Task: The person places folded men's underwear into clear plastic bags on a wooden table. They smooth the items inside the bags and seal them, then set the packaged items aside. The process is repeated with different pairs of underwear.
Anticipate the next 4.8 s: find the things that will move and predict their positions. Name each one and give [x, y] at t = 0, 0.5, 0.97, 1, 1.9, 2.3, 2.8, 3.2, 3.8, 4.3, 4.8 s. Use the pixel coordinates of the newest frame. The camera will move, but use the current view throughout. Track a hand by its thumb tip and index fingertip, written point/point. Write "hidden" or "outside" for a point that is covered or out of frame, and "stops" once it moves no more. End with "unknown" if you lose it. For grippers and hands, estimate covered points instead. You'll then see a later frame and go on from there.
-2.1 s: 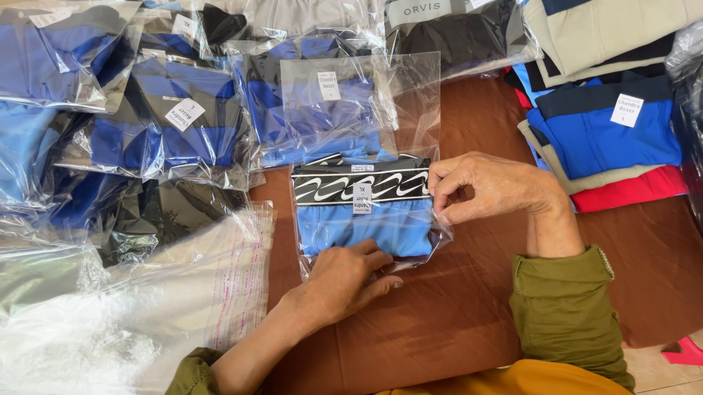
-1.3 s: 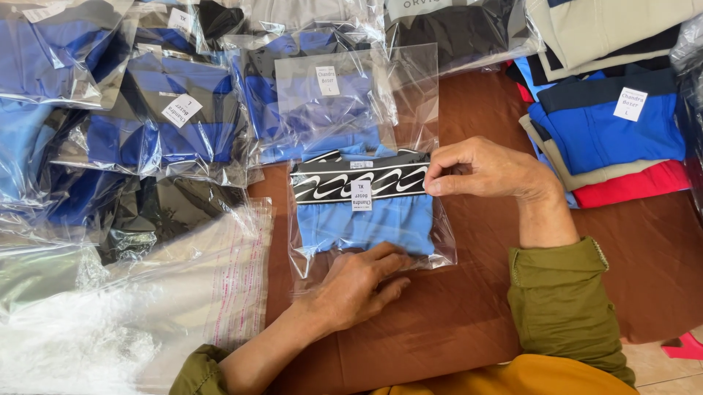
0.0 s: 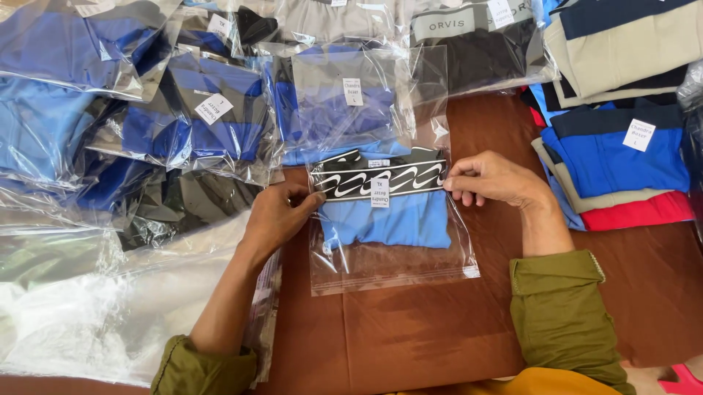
light blue boxers in clear plastic bag: [381, 197] [380, 187] [388, 181] [388, 177] [382, 145] [380, 147] [396, 118] [384, 152] [381, 149] [385, 137] [374, 137]
left hand: [323, 196]/[316, 199] [337, 211]/[312, 176] [333, 217]/[300, 158] [330, 209]/[297, 154] [296, 175]/[248, 107] [292, 177]/[249, 116] [327, 183]/[302, 135] [323, 209]/[303, 164] [334, 183]/[335, 178] [336, 184]/[334, 166] [340, 189]/[333, 181]
right hand: [450, 184]/[448, 189] [446, 181]/[443, 171] [459, 159]/[456, 165] [461, 153]/[457, 159] [475, 117]/[469, 116] [483, 120]/[477, 120] [505, 140]/[506, 139] [452, 165]/[455, 175] [438, 148]/[437, 133] [450, 133]/[449, 103] [438, 140]/[437, 143]

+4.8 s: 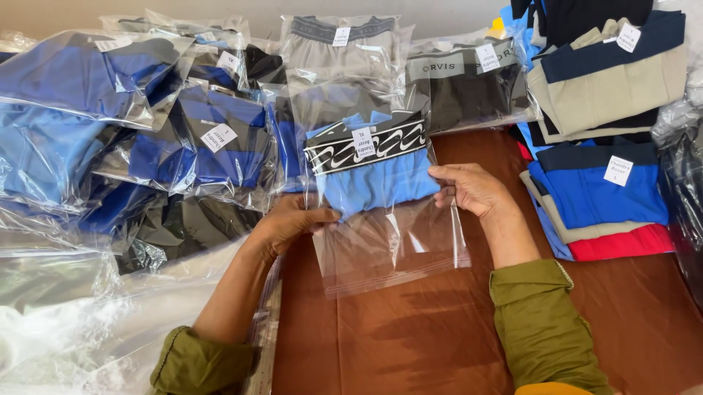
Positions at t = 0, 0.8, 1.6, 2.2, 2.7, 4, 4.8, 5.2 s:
light blue boxers in clear plastic bag: [371, 167] [377, 146] [381, 150] [376, 156] [375, 221] [390, 189] [379, 183] [376, 170]
left hand: [338, 216]/[332, 208] [306, 181]/[308, 150] [286, 145]/[296, 136] [300, 168]/[300, 154] [313, 258]/[317, 252] [321, 200]/[327, 196] [324, 216]/[326, 214] [327, 212]/[336, 199]
right hand: [431, 170]/[430, 173] [464, 154]/[450, 122] [489, 145]/[475, 113] [477, 142]/[476, 119] [477, 191]/[466, 203] [451, 158]/[444, 151] [436, 197]/[436, 146] [433, 187]/[433, 193]

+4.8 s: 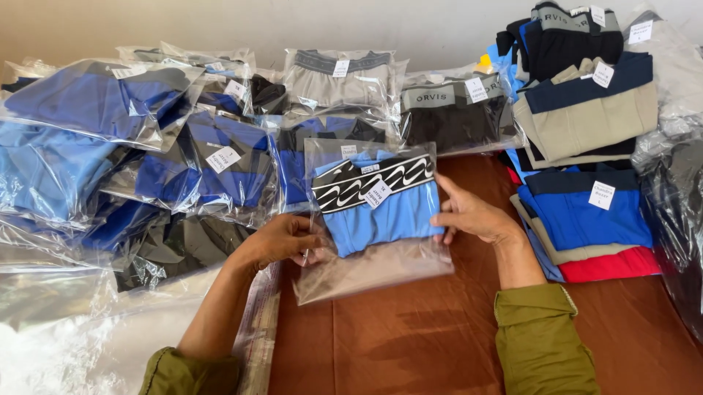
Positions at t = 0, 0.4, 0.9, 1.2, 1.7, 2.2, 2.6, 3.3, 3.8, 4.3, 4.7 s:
light blue boxers in clear plastic bag: [377, 206] [373, 194] [377, 177] [377, 182] [378, 191] [379, 192] [382, 189] [384, 197] [377, 194] [374, 199] [400, 202]
left hand: [323, 237]/[325, 235] [326, 233]/[335, 221] [323, 217]/[330, 218] [326, 225]/[331, 224] [324, 242]/[325, 244] [322, 245]/[326, 245] [322, 235]/[328, 234] [295, 185]/[302, 190] [290, 196]/[291, 188] [294, 193]/[294, 189] [324, 237]/[334, 236]
right hand: [431, 220]/[431, 172] [428, 210]/[428, 216] [444, 187]/[431, 167] [446, 209]/[434, 187] [447, 221]/[445, 225] [449, 230]/[451, 234] [452, 213]/[450, 215] [492, 161]/[490, 162] [459, 187]/[470, 181] [467, 194]/[477, 190] [500, 224]/[501, 229]

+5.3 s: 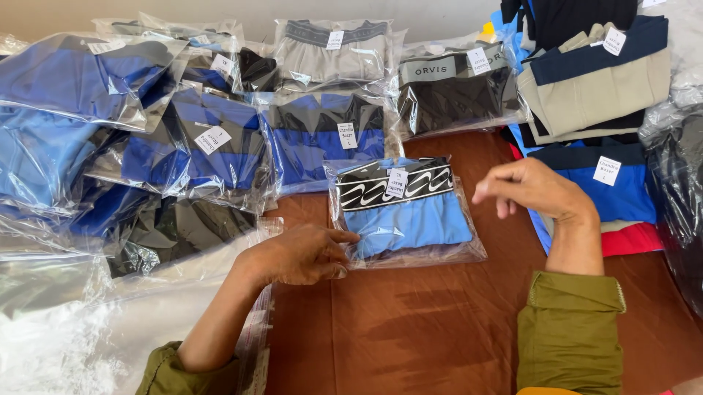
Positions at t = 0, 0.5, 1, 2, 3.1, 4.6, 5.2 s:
light blue boxers in clear plastic bag: [402, 211] [399, 214] [408, 233] [397, 246] [429, 235] [431, 233] [439, 235]
left hand: [338, 271]/[338, 276] [339, 270]/[341, 268] [331, 250]/[327, 257] [350, 218]/[335, 214] [362, 223]/[350, 182] [398, 270]/[383, 215] [409, 293]/[405, 229]
right hand: [478, 189]/[474, 204] [452, 183]/[454, 181] [468, 214]/[476, 211] [418, 219]/[419, 197] [443, 207]/[438, 184] [385, 203]/[396, 166] [438, 173]/[455, 147]

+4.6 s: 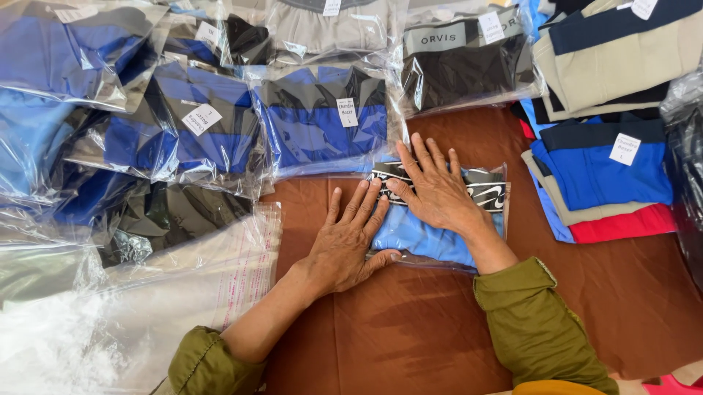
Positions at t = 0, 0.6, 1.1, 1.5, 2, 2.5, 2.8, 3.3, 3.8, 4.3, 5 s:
light blue boxers in clear plastic bag: [437, 217] [447, 220] [442, 218] [444, 218] [444, 219] [446, 219] [446, 218] [446, 219] [438, 222] [408, 190] [410, 175]
left hand: [403, 257]/[387, 199] [414, 281]/[411, 213] [413, 282]/[406, 215] [412, 277]/[405, 216] [412, 276]/[406, 216] [413, 274]/[408, 216] [385, 217]/[365, 187] [377, 229]/[371, 208] [371, 214]/[371, 193] [342, 196]/[335, 183] [358, 210]/[349, 196]
right hand: [389, 186]/[400, 146] [446, 153]/[464, 125] [442, 154]/[456, 130] [443, 155]/[455, 124] [425, 173]/[433, 137] [443, 159]/[440, 134] [498, 153]/[505, 168] [492, 175]/[493, 185] [492, 177]/[483, 145] [471, 175]/[470, 173] [470, 187]/[463, 152]

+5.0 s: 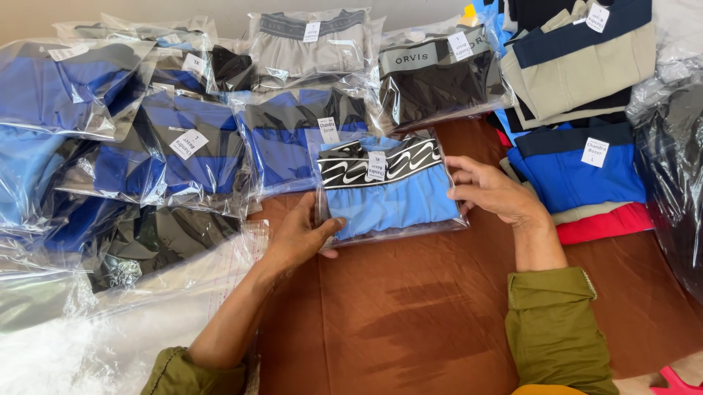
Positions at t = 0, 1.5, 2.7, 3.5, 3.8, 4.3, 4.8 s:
light blue boxers in clear plastic bag: [388, 187] [283, 119] [292, 118] stops
empty clear plastic bag: hidden hidden [112, 335] [103, 339] [110, 340] [211, 324] [329, 291]
left hand: [342, 223]/[333, 210] [248, 170]/[227, 144] [245, 249]/[221, 234] [260, 200]/[246, 214] [280, 209]/[269, 211] [325, 212]/[312, 174] [311, 242]/[306, 212]
right hand: [449, 196]/[441, 163] [372, 196]/[369, 157] [366, 211]/[359, 174] [267, 318]/[246, 304] [233, 332]/[233, 315] [333, 272]/[332, 271] [413, 202]/[413, 201]

